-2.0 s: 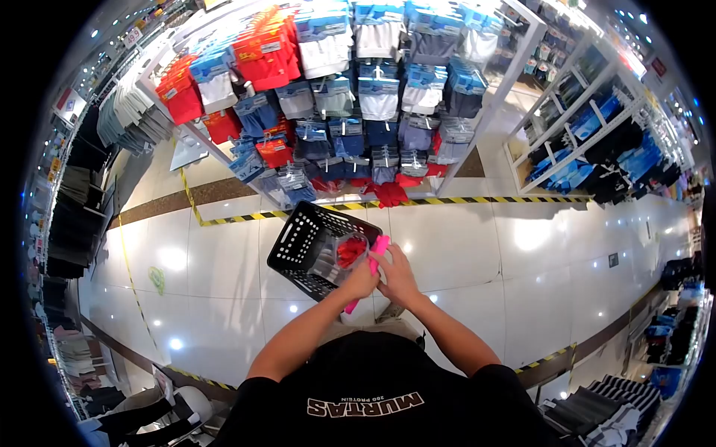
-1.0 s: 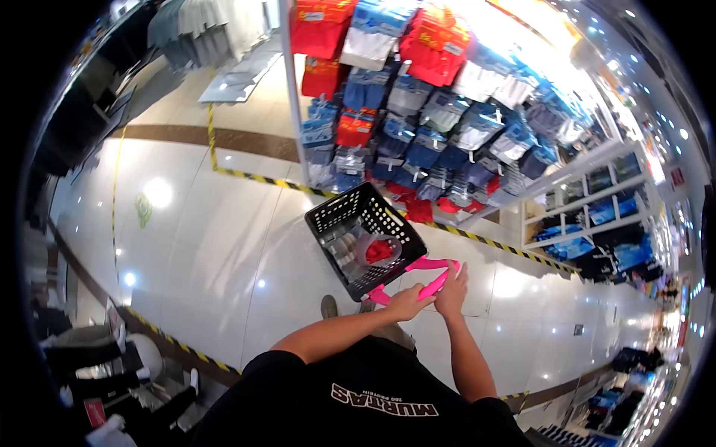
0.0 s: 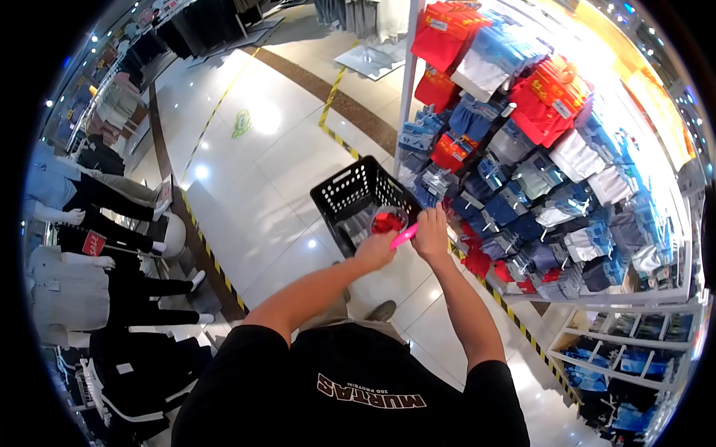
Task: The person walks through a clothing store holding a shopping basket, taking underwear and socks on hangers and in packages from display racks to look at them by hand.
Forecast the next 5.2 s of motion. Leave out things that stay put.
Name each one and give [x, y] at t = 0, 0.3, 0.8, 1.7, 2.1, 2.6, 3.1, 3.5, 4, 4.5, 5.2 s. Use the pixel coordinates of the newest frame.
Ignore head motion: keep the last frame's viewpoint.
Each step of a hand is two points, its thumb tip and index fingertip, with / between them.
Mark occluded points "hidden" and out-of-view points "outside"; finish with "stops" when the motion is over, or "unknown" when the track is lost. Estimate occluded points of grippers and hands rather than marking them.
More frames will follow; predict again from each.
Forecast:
black shopping basket with pink handle: [365, 210] [347, 176] [318, 129] [354, 61] [377, 46] [393, 35] [407, 25] [427, 14] [449, 15] [458, 10] [471, 9]
left hand: [395, 248]/[395, 237] [360, 210]/[360, 200] [322, 151]/[321, 141] outside outside [366, 22]/[366, 25] [370, 20]/[370, 22] [413, 14]/[418, 9] [442, 18]/[440, 18] [452, 16]/[449, 17] [479, 19]/[483, 18]
right hand: [416, 228]/[421, 217] [384, 198]/[389, 188] [356, 144]/[361, 137] [356, 67]/[363, 65] [377, 51]/[382, 50] [398, 41]/[402, 40] [416, 32]/[420, 32] [435, 30]/[438, 30] [455, 25]/[457, 24] [465, 19]/[474, 16] [465, 64]/[466, 69]

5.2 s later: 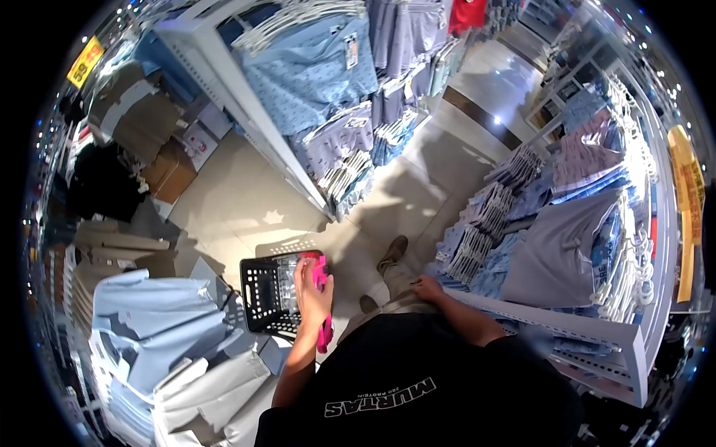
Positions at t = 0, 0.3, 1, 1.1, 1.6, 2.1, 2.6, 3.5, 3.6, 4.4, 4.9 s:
black shopping basket with pink handle: [283, 294] [289, 283] hidden hidden hidden [325, 284] [309, 292] [379, 262] [389, 259] [408, 264] [422, 255]
left hand: [330, 277]/[314, 260] [339, 256]/[331, 250] [347, 206]/[343, 209] [365, 184]/[363, 186] [423, 148]/[420, 148] [448, 158]/[445, 158] [435, 138]/[432, 138] [431, 144]/[429, 144] [431, 144]/[428, 144] [447, 136]/[445, 135] [503, 157]/[501, 158]
right hand: [414, 289]/[416, 284] [408, 251]/[411, 247] [445, 216]/[447, 216] [449, 221]/[451, 223] [442, 260]/[445, 267] [365, 297]/[366, 322] [323, 329]/[307, 346] [422, 221]/[417, 225] [431, 212]/[428, 218] [460, 230]/[461, 242] [483, 206]/[481, 221]

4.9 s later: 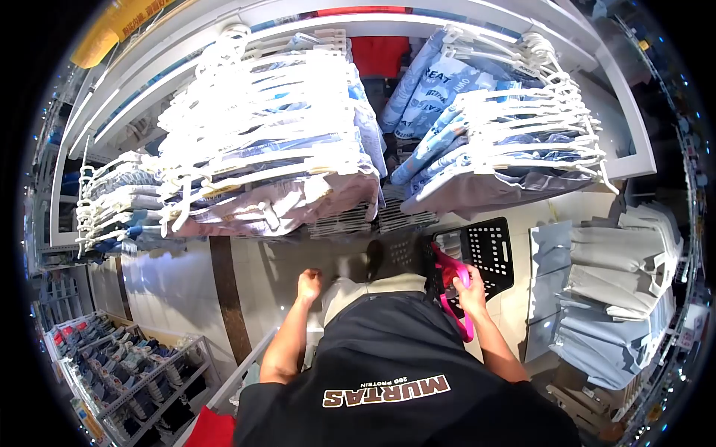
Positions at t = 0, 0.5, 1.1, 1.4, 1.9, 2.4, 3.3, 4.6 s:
black shopping basket with pink handle: [472, 265] [453, 267] [453, 274] stops
plain gray underwear on hanger: [492, 190] [492, 190] [492, 190] [480, 200] [447, 264] [412, 266] [431, 250] [439, 268]
blue letter-print underwear on hanger: hidden hidden hidden hidden [519, 190] [519, 190] [519, 190] [526, 217]
left hand: [320, 273]/[321, 273] [304, 282]/[304, 283] [278, 282]/[278, 280] [306, 283]/[306, 281] [372, 307]/[356, 259] [347, 306]/[350, 305] [379, 316]/[370, 308] [540, 221]/[530, 199]
right hand: [455, 278]/[464, 266] [432, 285]/[443, 274] [566, 202]/[590, 195] [568, 167]/[586, 162] [549, 260]/[562, 253] [505, 263]/[507, 261] [507, 272]/[508, 270] [503, 299]/[511, 301]

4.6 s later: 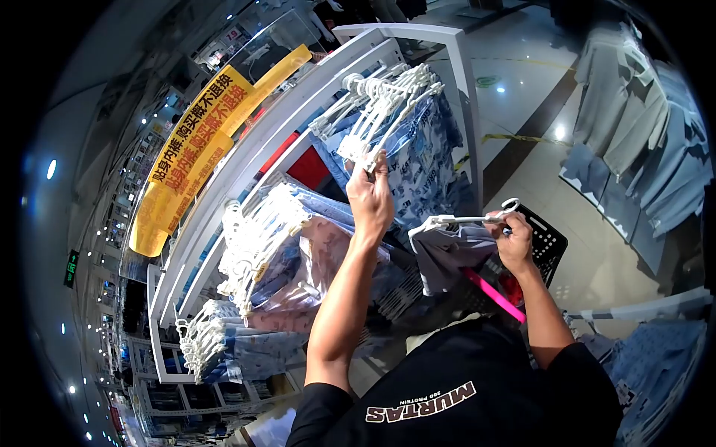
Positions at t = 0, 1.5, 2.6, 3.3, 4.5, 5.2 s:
plain gray underwear on hanger: [450, 251] [496, 293] [570, 289] [469, 319] [473, 320] [441, 203]
blue letter-print underwear on hanger: [420, 162] [416, 267] [483, 270] [415, 276] [429, 297] [435, 168]
left hand: [383, 156]/[382, 154] [376, 306]/[367, 309] [453, 355]/[450, 344] [410, 305]/[402, 282] [416, 291]/[425, 293] [390, 311]/[408, 304]
right hand: [493, 223]/[494, 217] [481, 197]/[488, 187] [497, 202]/[484, 198] [411, 259]/[423, 239] [427, 254]/[422, 245] [444, 122]/[448, 122]

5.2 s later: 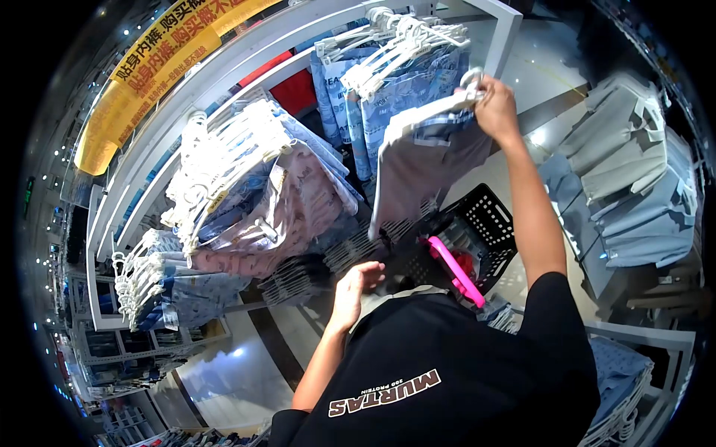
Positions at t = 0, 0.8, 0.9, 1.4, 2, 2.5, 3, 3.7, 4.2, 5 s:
black shopping basket with pink handle: [468, 240] [468, 240] [468, 240] [463, 232] [448, 245] [441, 258] [458, 271] stops
plain gray underwear on hanger: [423, 165] [390, 148] [397, 165] stops
pink patterned underwear on hanger: [289, 218] [289, 218] [289, 218] [289, 218] [289, 218] [292, 210] [277, 233] [286, 252] [327, 332] [342, 317]
left hand: [358, 270]/[376, 265] [388, 287]/[391, 284] [389, 286]/[391, 283] [403, 283]/[402, 279] [284, 263]/[283, 263] [231, 271]/[236, 273] [233, 309]/[241, 308] [246, 328]/[246, 327] [269, 337]/[262, 322] [276, 344]/[275, 345]
right hand: [470, 87]/[473, 88] [459, 83]/[468, 62] [460, 121]/[469, 103] [424, 255]/[427, 231] [413, 258]/[409, 246] [401, 264]/[399, 255] [250, 205]/[244, 172] [233, 210]/[225, 196] [238, 303]/[242, 288] [287, 257]/[282, 255]

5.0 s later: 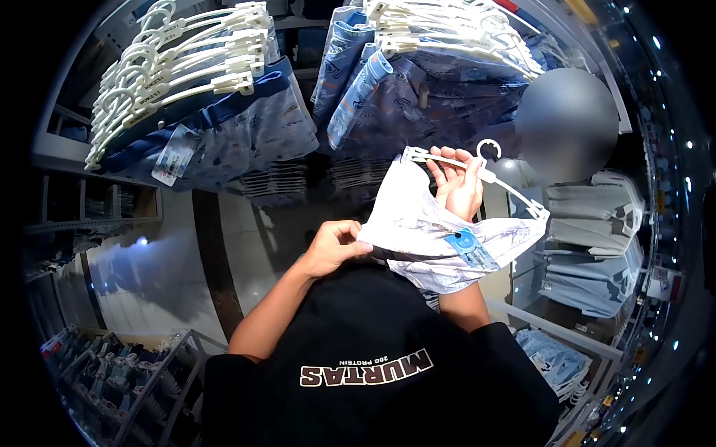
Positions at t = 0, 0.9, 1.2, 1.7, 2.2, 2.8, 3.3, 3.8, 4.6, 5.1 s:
pink patterned underwear on hanger: [442, 237] [439, 244] [443, 247] [447, 263] [446, 237] [439, 237] [438, 239] [444, 234] [414, 138] [395, 117]
blue patterned underwear on hanger: [431, 106] [455, 112] [457, 108] [464, 194] [444, 207] [438, 206] [432, 211] [423, 194] [384, 111] hidden
left hand: [372, 247]/[364, 248] [421, 92]/[402, 66] [447, 78]/[434, 83] [469, 197]/[459, 199] [406, 224]/[416, 218] [392, 225]/[395, 227] [386, 221]/[389, 229] [363, 218]/[368, 221] [340, 192]/[340, 193] [299, 193]/[302, 191]
right hand: [483, 161]/[456, 152] [478, 174]/[467, 171] [486, 181]/[478, 177] [522, 193]/[544, 180] [540, 214]/[563, 216] [536, 199]/[549, 196] [520, 194]/[535, 189] [510, 153]/[528, 148] [499, 69]/[522, 62] [476, 49]/[499, 31]

